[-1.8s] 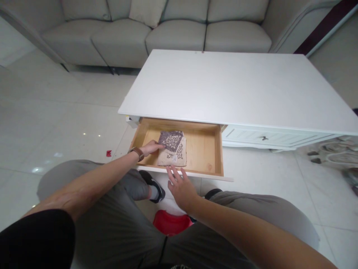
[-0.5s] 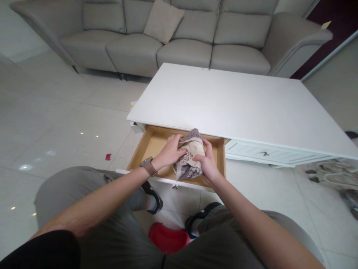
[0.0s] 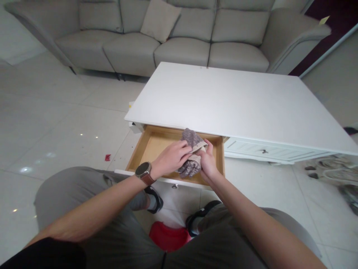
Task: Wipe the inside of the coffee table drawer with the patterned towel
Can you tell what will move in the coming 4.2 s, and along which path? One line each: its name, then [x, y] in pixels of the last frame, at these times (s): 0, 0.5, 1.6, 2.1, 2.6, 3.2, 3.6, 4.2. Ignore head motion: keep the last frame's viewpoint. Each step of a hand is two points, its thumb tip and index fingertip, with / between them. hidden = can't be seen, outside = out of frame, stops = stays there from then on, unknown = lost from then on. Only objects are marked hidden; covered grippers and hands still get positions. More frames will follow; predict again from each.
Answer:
purple and beige patterned towel: [192, 152] [192, 153] [194, 155] [193, 156] [191, 163] [192, 159] [192, 162] [191, 162]
left hand: [191, 153]/[189, 157] [183, 153]/[189, 151] [195, 170]/[197, 155] [198, 173]/[191, 148] [186, 162]/[188, 145] [181, 153]/[184, 143] [182, 145]/[182, 142] [178, 151]/[183, 139]
right hand: [197, 153]/[204, 140] [201, 149]/[206, 139] [203, 148]/[205, 140] [199, 151]/[197, 146] [200, 146]/[199, 150] [204, 148]/[210, 143] [201, 157]/[199, 148] [199, 154]/[198, 147]

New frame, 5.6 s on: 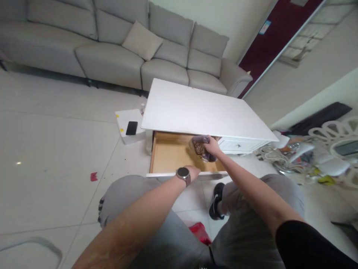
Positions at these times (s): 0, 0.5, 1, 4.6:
purple and beige patterned towel: [201, 148] [191, 150] [194, 152] [210, 156]
right hand: [204, 144]/[203, 140] [194, 145]/[193, 140] [196, 158]/[193, 148] [211, 148]/[205, 148]

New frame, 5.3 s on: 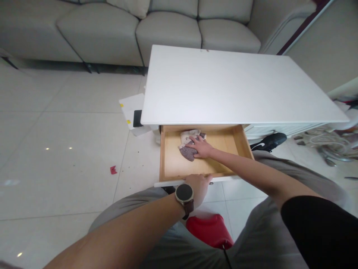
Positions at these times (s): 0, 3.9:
purple and beige patterned towel: [192, 144] [239, 157]
right hand: [195, 156]/[186, 145] [236, 159]/[233, 155]

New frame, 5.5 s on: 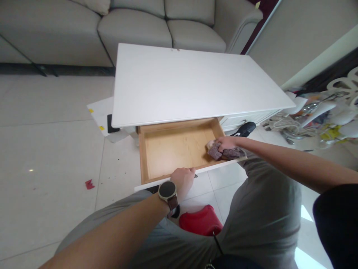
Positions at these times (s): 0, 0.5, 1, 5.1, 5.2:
purple and beige patterned towel: hidden [202, 146] [177, 139] [212, 148] [213, 152]

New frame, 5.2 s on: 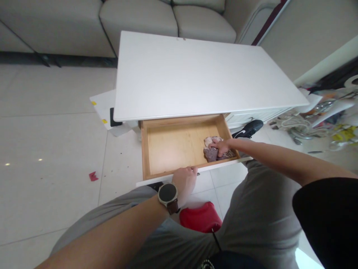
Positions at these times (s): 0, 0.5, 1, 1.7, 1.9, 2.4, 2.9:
purple and beige patterned towel: [217, 149] [207, 151] [173, 155] [171, 153] [184, 146] [177, 149] [163, 153]
right hand: [221, 158]/[211, 149] [212, 158]/[201, 153] [177, 163]/[164, 159] [178, 161]/[165, 157] [189, 155]/[178, 148] [178, 159]/[169, 150] [157, 161]/[154, 150]

